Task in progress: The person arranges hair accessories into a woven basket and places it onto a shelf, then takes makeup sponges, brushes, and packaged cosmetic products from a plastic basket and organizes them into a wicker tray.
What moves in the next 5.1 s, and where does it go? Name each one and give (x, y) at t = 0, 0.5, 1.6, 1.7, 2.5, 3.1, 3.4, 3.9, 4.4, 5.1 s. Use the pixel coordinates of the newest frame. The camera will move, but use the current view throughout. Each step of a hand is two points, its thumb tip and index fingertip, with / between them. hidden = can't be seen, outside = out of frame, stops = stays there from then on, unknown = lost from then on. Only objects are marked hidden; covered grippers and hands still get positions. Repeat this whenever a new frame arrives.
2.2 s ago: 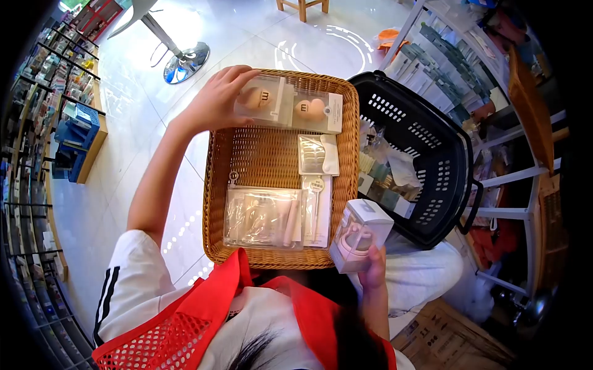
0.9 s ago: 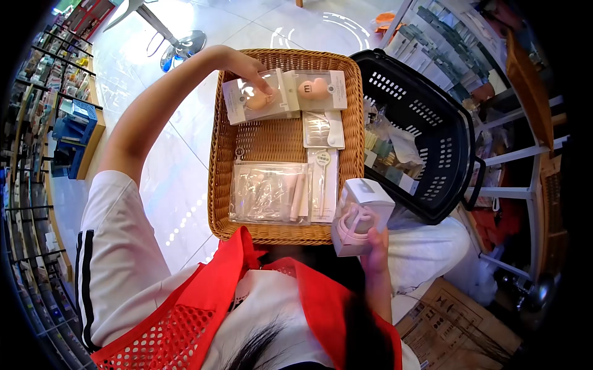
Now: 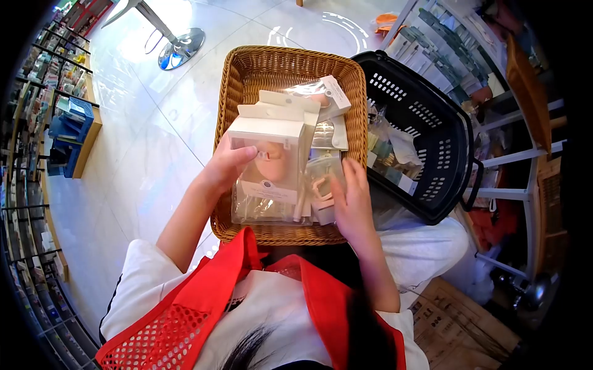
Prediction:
boxed gourd-shaped makeup sponge: (317, 98) (317, 98) (276, 127) (268, 130) (274, 133) (285, 131) (280, 111) (414, 113) (308, 215) (259, 189)
boxed peach makeup sponge: (266, 162) (291, 156) (248, 142) (245, 145) (264, 111) (278, 104) (273, 87) (383, 101) (269, 201) (222, 193)
boxed peach makeup sponge: (283, 111) (296, 102) hidden hidden (275, 90) (284, 85) (277, 71) (361, 91) (266, 194) hidden
clear pouches of pink makeup brushes: (267, 209) (267, 209) (267, 209) (267, 209) (267, 209) (267, 209) (267, 209) (273, 192) (221, 109) (212, 105)
left hand: (254, 150)/(267, 120) (290, 158)/(274, 122) (259, 128)/(257, 118) (258, 131)/(261, 121) (284, 152)/(246, 92) (281, 151)/(250, 83) (282, 124)/(249, 73) (275, 179)/(262, 159) (192, 99)/(201, 102) (186, 113)/(203, 104)
right hand: (328, 184)/(346, 159) (315, 155)/(321, 124) (254, 136)/(304, 100) (255, 136)/(301, 104) (273, 152)/(297, 79) (294, 156)/(294, 86) (282, 137)/(306, 72) (415, 116)/(379, 94) (337, 218)/(309, 187) (258, 188)/(261, 171)

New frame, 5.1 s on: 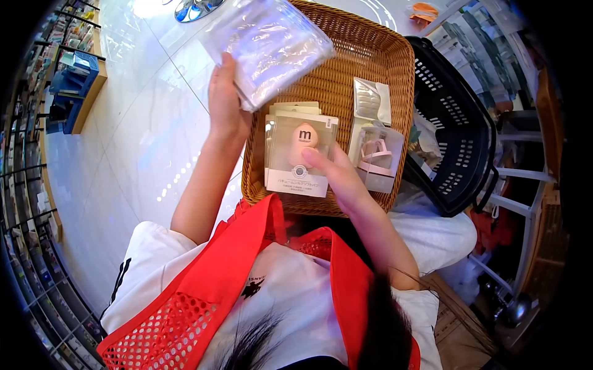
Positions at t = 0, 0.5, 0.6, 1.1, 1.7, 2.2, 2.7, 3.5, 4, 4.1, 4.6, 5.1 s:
clear box with pink eyelash curler: (378, 157) (378, 157) (378, 157) (378, 157) (378, 157) (378, 157) (368, 147) (334, 76) (337, 72) (342, 74) (342, 85) (344, 88)
boxed gourd-shaped makeup sponge: (302, 153) (303, 178) (316, 176) (442, 180) (422, 192) (411, 183) (447, 170) (386, 119) (353, 166) (353, 167) (365, 171) (365, 171)
boxed peach makeup sponge: (272, 153) (329, 164) stops
clear pouches of pink makeup brushes: (267, 48) (302, 52) (311, 53) (328, 61) (329, 71) (334, 77) (364, 96) stops
long flat white tool packet: (358, 134) (358, 134) (358, 134) (358, 134) (358, 134) (358, 134) (358, 134) (358, 134) (358, 134) (358, 134) (365, 150) (381, 157)
left hand: (225, 55)/(242, 49) (258, 55)/(267, 53) (266, 54)/(275, 52) (309, 36)/(301, 41) (315, 58)/(318, 41) (330, 73)/(337, 49) (350, 172)/(380, 104) (332, 93)/(293, 37) (339, 96)/(283, 34) (342, 103)/(288, 36) (342, 109)/(300, 48) (343, 112)/(304, 51)
right hand: (304, 151)/(302, 132) (301, 181)/(300, 170) (311, 174)/(303, 168) (454, 189)/(440, 169) (429, 184)/(411, 170) (408, 176)/(397, 165) (452, 183)/(444, 169) (356, 146)/(385, 123) (317, 193)/(347, 154) (324, 192)/(347, 160) (367, 152)/(382, 147) (379, 147)/(382, 157)

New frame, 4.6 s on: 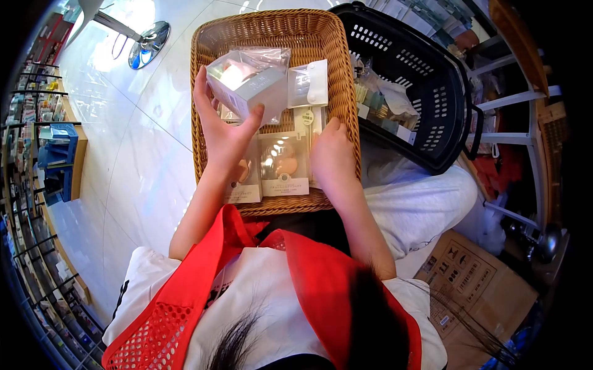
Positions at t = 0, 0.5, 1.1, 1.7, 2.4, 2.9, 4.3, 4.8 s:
clear box with pink eyelash curler: (246, 85) (252, 85) (195, 84) (227, 85) (228, 83) (328, 132) (312, 165) (320, 140)
long flat white tool packet: (311, 134) (320, 135) (283, 36) (280, 48) stops
left hand: (260, 106)/(203, 69) (263, 108)/(209, 69) (213, 105)/(150, 89) (249, 115)/(178, 79) (245, 120)/(181, 66) (259, 175)/(261, 107) (248, 176)/(242, 129) (299, 177)/(287, 112)
right hand: (316, 136)/(332, 125) (319, 127)/(330, 136) (297, 35)/(292, 48) (282, 146)/(281, 132) (290, 134)/(299, 110) (332, 140)/(354, 105) (320, 166)/(334, 141) (310, 168)/(354, 129)

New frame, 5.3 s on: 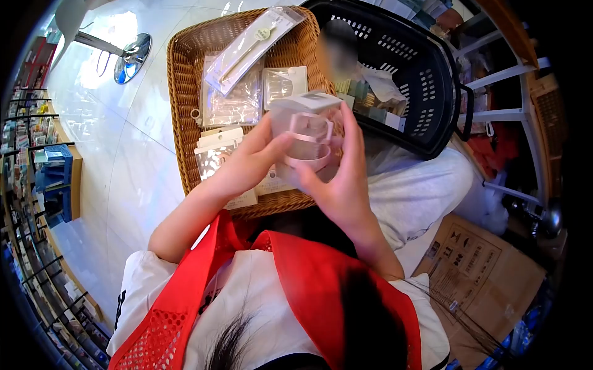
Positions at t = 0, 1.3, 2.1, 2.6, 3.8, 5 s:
clear box with pink eyelash curler: (307, 134) (306, 149) (300, 149) (300, 149) hidden hidden
boxed peach makeup sponge: (221, 165) (221, 165) (217, 172) (230, 170) (285, 137) (292, 136)
left hand: (285, 134)/(290, 111) (275, 161)/(280, 129) (214, 159)/(213, 129) (203, 135)/(208, 130) (238, 199)/(232, 163) (250, 180)/(255, 150)
right hand: (301, 165)/(345, 106) (298, 171)/(315, 124) (250, 201)/(235, 142) (257, 203)/(238, 132) (291, 181)/(308, 103) (296, 177)/(312, 106)

